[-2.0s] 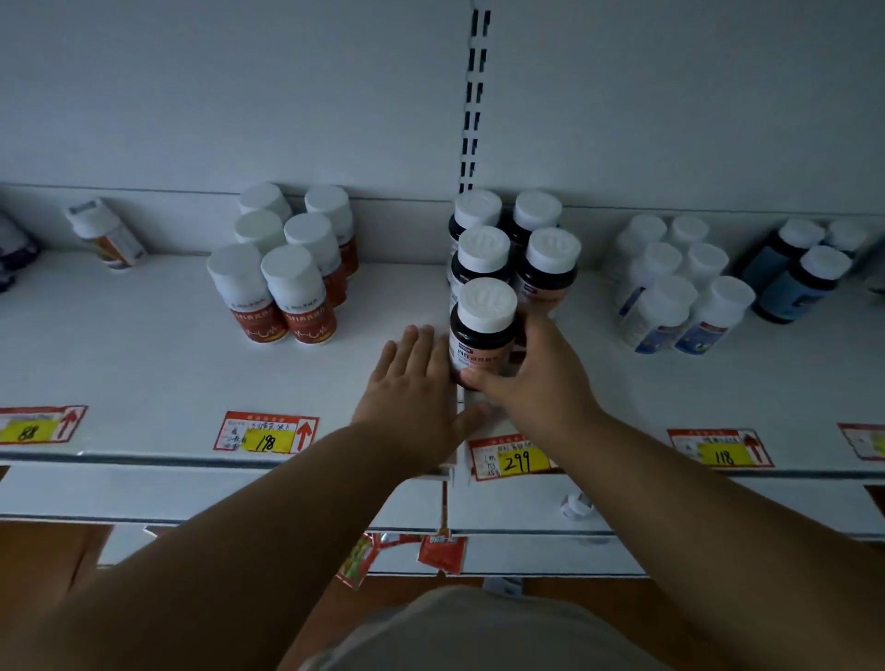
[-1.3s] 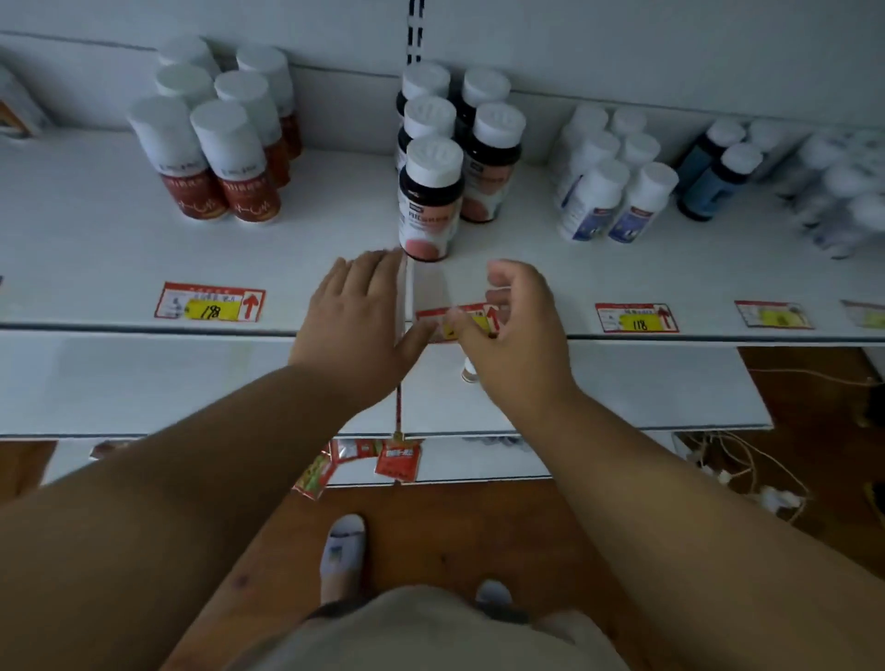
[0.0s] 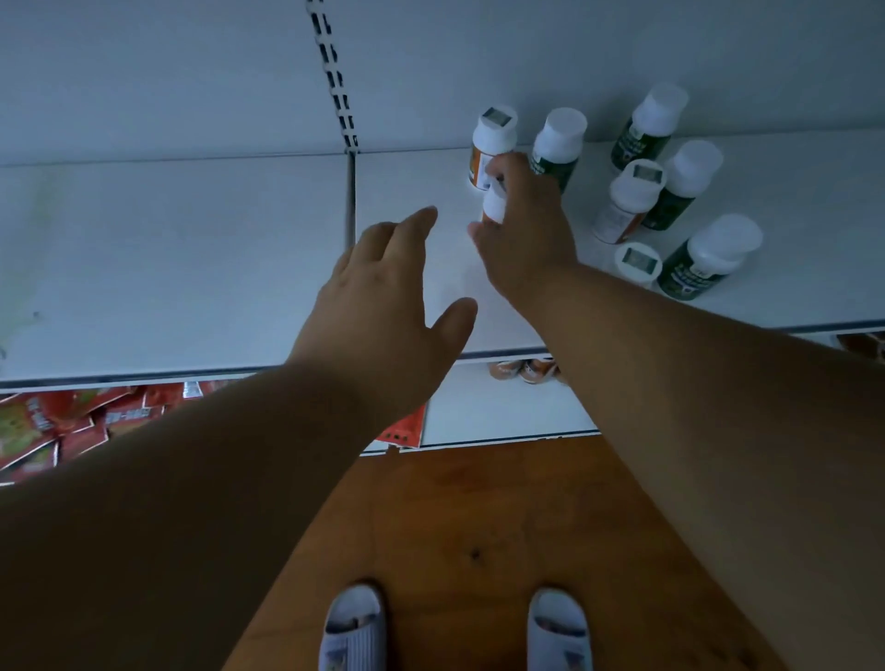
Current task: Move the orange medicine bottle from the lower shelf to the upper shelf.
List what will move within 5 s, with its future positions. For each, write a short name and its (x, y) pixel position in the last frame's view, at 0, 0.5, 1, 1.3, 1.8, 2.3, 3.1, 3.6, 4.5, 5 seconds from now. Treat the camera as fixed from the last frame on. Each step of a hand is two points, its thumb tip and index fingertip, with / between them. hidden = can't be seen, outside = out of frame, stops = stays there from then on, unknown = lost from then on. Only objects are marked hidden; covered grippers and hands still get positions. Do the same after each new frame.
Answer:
white bottle with orange label: (495, 201) (407, 333) hidden hidden hidden outside outside stops
right hand: (472, 224)/(493, 163) (392, 226)/(296, 229) unknown

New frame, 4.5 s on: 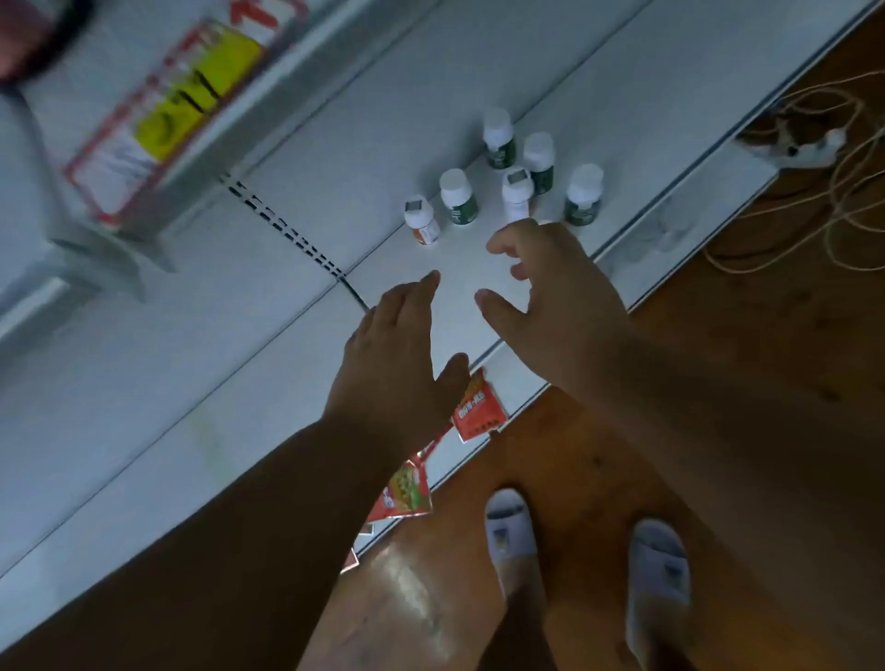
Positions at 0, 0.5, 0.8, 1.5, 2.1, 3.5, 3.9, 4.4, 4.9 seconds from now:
white bottle with orange label: (420, 220) (420, 220) (391, 225) (459, 302) (364, 347) outside outside stops
left hand: (468, 348)/(434, 264) (436, 297)/(412, 248) (409, 273)/(385, 225) (457, 302)/(438, 265) unknown
right hand: (473, 290)/(485, 242) (430, 262)/(434, 222) (411, 248)/(403, 211) (488, 263)/(474, 249) unknown

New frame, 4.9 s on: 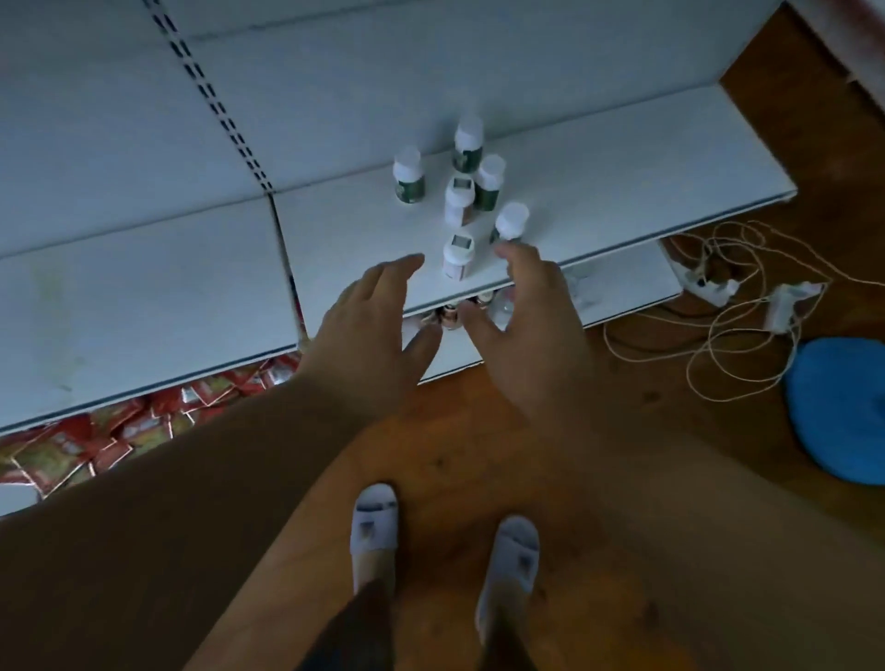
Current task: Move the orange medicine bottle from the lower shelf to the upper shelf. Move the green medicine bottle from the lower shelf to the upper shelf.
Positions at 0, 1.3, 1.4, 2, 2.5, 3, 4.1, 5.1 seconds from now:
white bottle with orange label: (458, 256) (478, 340) (483, 407) hidden hidden outside hidden hidden
left hand: (433, 319)/(419, 248) (497, 419)/(421, 332) (522, 552)/(401, 407) unknown
right hand: (461, 302)/(490, 245) (480, 299)/(471, 304) (480, 343)/(466, 357) unknown

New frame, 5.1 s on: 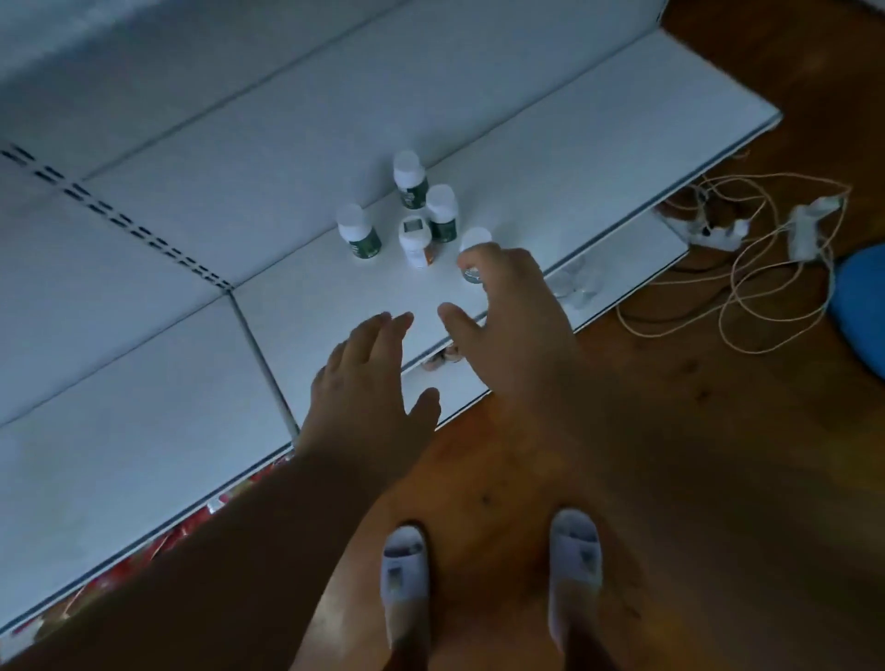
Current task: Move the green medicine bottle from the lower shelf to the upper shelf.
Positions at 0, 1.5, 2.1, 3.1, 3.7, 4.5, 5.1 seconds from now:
white bottle with orange label: (416, 241) (403, 332) outside outside outside stops
left hand: (432, 384)/(403, 305) (187, 604)/(177, 391) unknown
right hand: (434, 302)/(452, 254) (293, 294)/(274, 314) unknown

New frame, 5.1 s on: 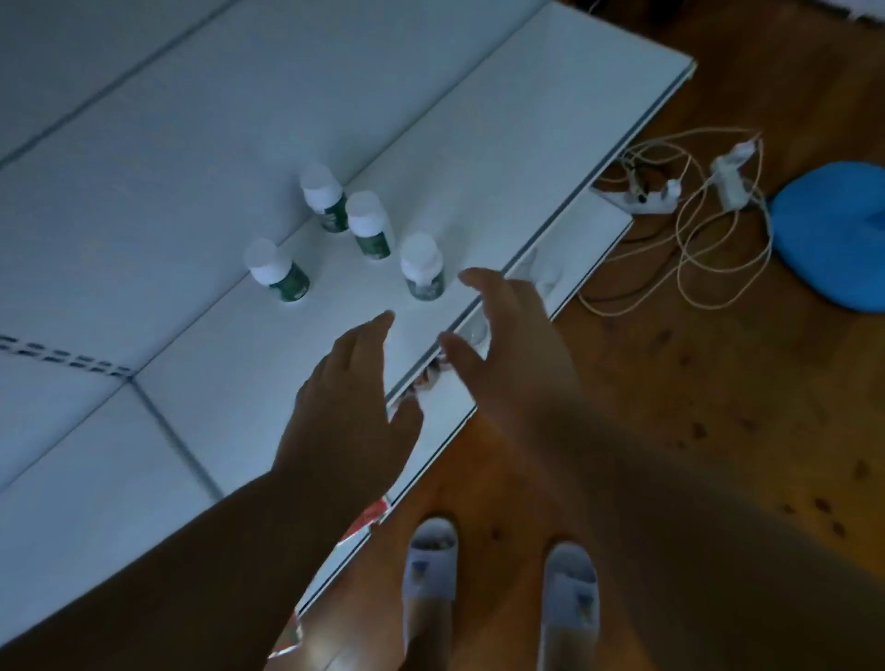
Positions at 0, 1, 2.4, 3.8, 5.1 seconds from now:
white bottle with green label: (422, 266) (514, 231) hidden hidden hidden
left hand: (425, 380)/(395, 295) (500, 281)/(456, 245) unknown
right hand: (446, 320)/(463, 254) (542, 163)/(500, 169) unknown

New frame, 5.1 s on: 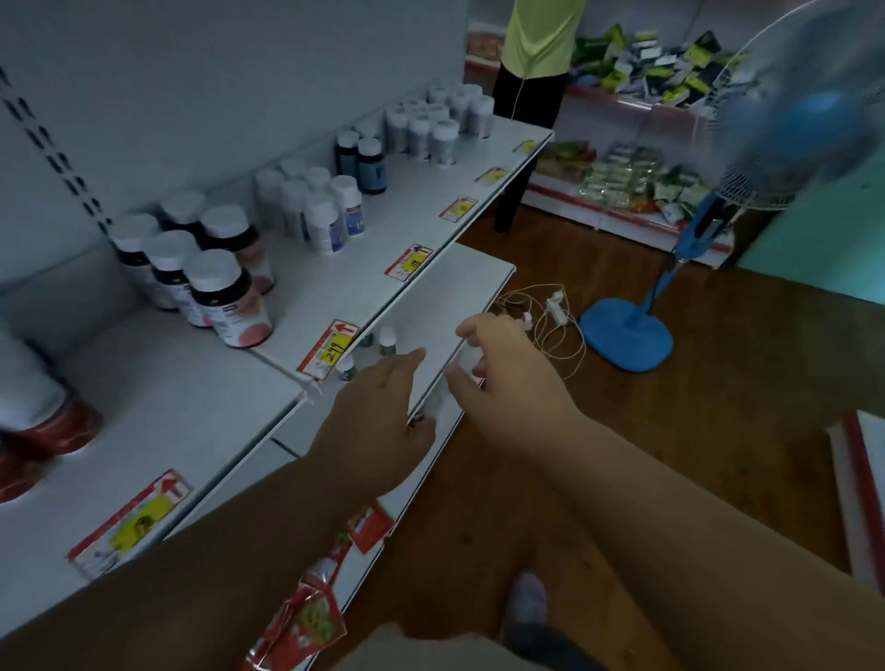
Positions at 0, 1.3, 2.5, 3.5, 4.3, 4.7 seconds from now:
white bottle with green label: (346, 367) (346, 367) (472, 399) hidden hidden hidden
left hand: (437, 413)/(419, 345) (395, 387)/(373, 365) (575, 400)/(470, 405) unknown
right hand: (444, 361)/(453, 322) (371, 384)/(359, 358) (483, 372)/(469, 365) unknown

